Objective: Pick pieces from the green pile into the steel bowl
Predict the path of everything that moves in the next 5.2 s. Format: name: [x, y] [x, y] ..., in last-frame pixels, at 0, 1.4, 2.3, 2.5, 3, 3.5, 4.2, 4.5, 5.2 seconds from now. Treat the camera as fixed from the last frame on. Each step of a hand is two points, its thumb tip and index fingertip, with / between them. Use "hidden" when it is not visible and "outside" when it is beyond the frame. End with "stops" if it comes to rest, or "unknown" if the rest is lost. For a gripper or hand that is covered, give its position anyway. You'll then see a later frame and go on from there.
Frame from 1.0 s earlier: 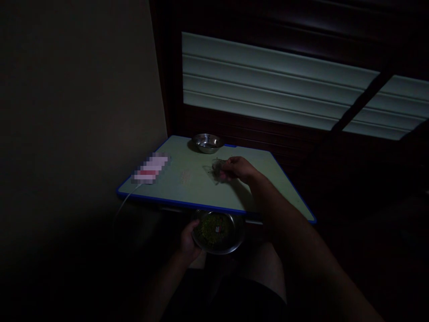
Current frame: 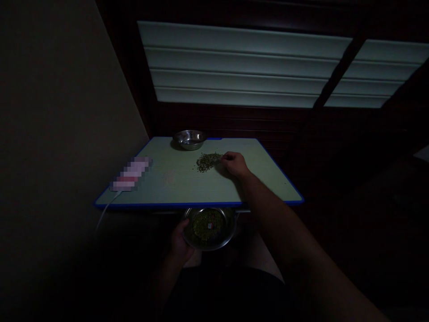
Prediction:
clear plastic scraper: [217, 162] [218, 163] [217, 167] [219, 165] [216, 166] [216, 166] [214, 166] [214, 166] [208, 170]
right hand: [223, 161]/[221, 162] [222, 162]/[222, 164] [222, 166]/[222, 168] [221, 165]/[222, 167] [219, 166]/[220, 167] [218, 165]/[220, 168] [217, 166]/[217, 168] [216, 167]/[217, 168] [210, 172]/[209, 170]

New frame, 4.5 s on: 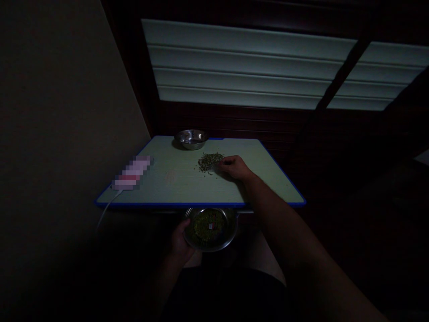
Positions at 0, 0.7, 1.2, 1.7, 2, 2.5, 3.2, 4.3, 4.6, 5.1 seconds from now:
clear plastic scraper: [216, 166] [210, 170] [210, 177] [226, 173] [221, 181] [206, 192] [203, 188] [212, 165] [212, 166] [209, 166]
right hand: [217, 167]/[218, 168] [212, 172]/[211, 170] [214, 179]/[213, 177] [230, 174]/[231, 173] [222, 177]/[225, 177] [207, 190]/[211, 190] [205, 186]/[210, 184] [215, 167]/[214, 167] [214, 168]/[212, 167] [213, 169]/[210, 167]

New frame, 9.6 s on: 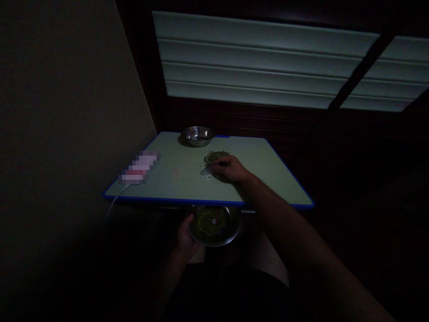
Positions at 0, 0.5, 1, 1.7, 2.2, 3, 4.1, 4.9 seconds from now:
clear plastic scraper: [208, 170] [212, 164] [209, 162] [209, 166] [208, 167] [210, 175] [213, 192] [229, 168]
right hand: [212, 168]/[210, 168] [214, 164]/[212, 165] [212, 163]/[210, 164] [212, 165]/[210, 166] [211, 168]/[209, 168] [216, 171]/[215, 171] [211, 193]/[217, 191] [226, 167]/[229, 163]

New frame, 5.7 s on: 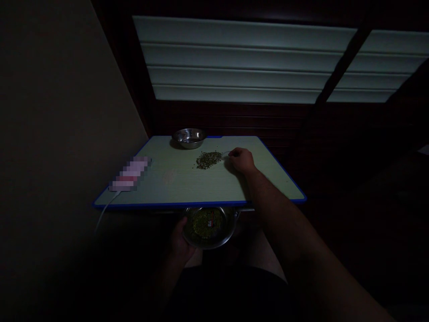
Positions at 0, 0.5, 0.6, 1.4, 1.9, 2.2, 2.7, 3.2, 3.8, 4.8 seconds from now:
clear plastic scraper: [227, 158] [221, 161] [221, 161] [226, 160] [223, 161] [224, 161] [225, 163] [226, 164] [224, 168] [214, 188]
right hand: [231, 158]/[229, 156] [224, 163]/[222, 161] [222, 165]/[221, 162] [230, 159]/[227, 158] [228, 161]/[225, 160] [230, 162]/[226, 161] [230, 163]/[228, 162] [230, 162]/[228, 163] [228, 166]/[228, 167] [212, 188]/[209, 183]

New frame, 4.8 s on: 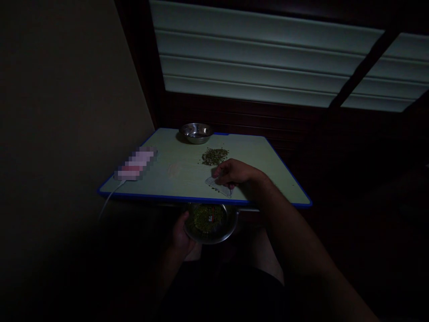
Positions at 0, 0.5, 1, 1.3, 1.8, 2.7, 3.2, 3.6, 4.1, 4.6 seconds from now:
clear plastic scraper: [219, 185] [213, 192] [211, 194] [214, 187] [227, 159] [226, 163] [227, 162] [226, 162] stops
right hand: [217, 185]/[214, 179] [212, 192]/[208, 186] [210, 196]/[205, 190] [215, 186]/[208, 181] [233, 159]/[232, 158] [229, 163]/[228, 163] [230, 161]/[229, 162] [229, 162]/[228, 164] [230, 163]/[228, 163] [229, 166]/[228, 167]

